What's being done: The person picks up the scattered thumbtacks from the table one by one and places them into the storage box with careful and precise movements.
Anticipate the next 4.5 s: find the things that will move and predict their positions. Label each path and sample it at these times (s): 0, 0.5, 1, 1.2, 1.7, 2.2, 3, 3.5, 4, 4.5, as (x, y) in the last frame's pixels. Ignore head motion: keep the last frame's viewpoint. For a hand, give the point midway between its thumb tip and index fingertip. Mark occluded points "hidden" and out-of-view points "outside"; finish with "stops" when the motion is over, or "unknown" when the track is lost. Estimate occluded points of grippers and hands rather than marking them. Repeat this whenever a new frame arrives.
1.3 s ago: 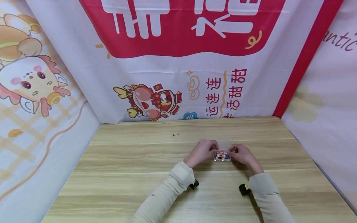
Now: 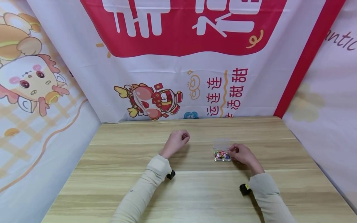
black thumbtack: (174, 135) (174, 135) (174, 135) (175, 135) hidden hidden (195, 146) (208, 148) (219, 149) hidden
left hand: (187, 138) (172, 135) (172, 134) (173, 135) (172, 136) (177, 137) (192, 145) (205, 147) (215, 148) (220, 148)

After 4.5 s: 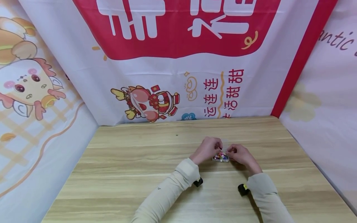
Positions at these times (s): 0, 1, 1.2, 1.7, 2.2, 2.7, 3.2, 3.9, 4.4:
small gray-green thumbtack: (177, 135) (177, 135) (177, 135) (177, 135) (181, 137) (185, 139) (189, 141) (212, 150) (222, 151)
left hand: (218, 149) (194, 138) (187, 137) (174, 135) (175, 135) (177, 137) (187, 141) (208, 150) (219, 150)

